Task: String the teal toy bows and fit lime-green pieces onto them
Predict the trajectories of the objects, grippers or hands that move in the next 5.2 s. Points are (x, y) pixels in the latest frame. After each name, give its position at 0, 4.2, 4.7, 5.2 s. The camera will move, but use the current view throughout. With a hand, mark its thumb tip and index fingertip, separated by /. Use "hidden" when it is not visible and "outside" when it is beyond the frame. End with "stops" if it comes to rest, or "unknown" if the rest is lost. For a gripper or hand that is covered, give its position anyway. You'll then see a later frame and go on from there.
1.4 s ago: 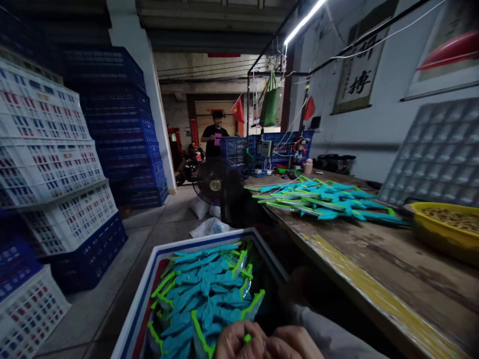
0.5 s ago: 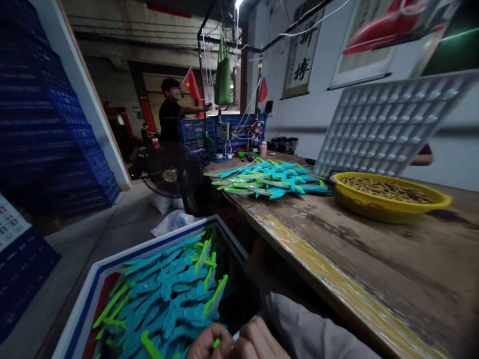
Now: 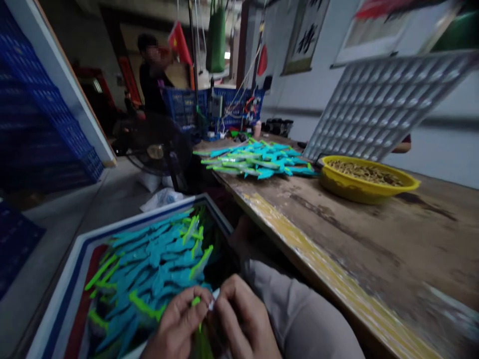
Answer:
teal toy bow with lime-green limbs: (201, 334) outside outside outside
left hand: (204, 304)/(209, 310) outside unknown

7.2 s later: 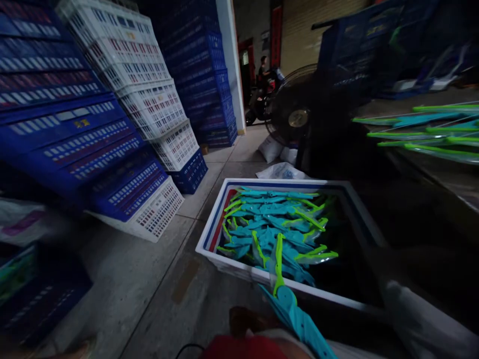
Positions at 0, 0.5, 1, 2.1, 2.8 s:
teal toy bow with lime-green limbs: (311, 334) (311, 334) (316, 313) (288, 258) (290, 258)
white string: hidden (307, 307) (345, 286) hidden hidden

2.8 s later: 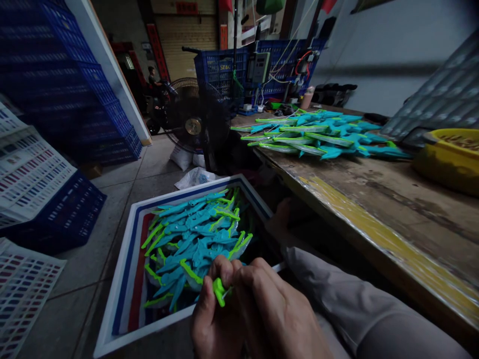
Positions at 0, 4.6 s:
teal toy bow with lime-green limbs: (221, 304) (265, 322)
left hand: (209, 276)/(224, 289) (270, 275)/(271, 274)
right hand: (240, 290)/(233, 296) (279, 279)/(274, 278)

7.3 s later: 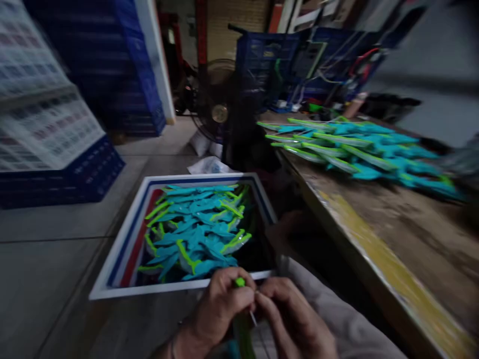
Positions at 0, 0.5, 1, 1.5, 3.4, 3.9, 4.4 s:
teal toy bow with lime-green limbs: (242, 334) (245, 346) (248, 341) (257, 355) hidden (249, 313) (266, 246)
white string: (256, 325) (258, 341) (266, 336) hidden hidden (227, 239) (151, 155)
left hand: (252, 295)/(252, 300) (250, 290)/(242, 302) (255, 283)/(251, 300) (256, 283)/(252, 289) unknown
right hand: (264, 304)/(261, 314) (261, 301)/(254, 312) (275, 291)/(269, 302) (265, 301)/(258, 295) unknown

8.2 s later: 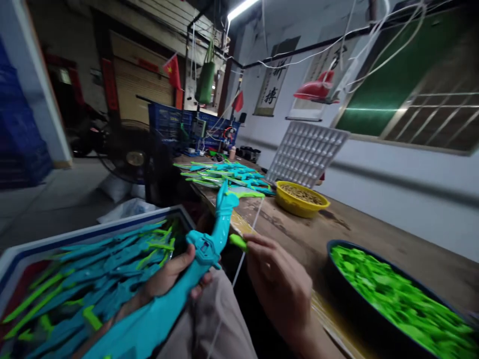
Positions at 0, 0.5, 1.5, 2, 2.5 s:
teal toy bow with lime-green limbs: hidden (194, 268) (164, 266) (166, 268) (168, 271)
white string: hidden (251, 247) (207, 235) (212, 235) (216, 234)
small lime-green plastic piece: (237, 241) (215, 267) (178, 257) (170, 253) (176, 262)
right hand: (253, 255)/(246, 250) (221, 255)/(212, 259) (177, 260)/(180, 249) (174, 257)/(171, 248) (175, 273)/(183, 247)

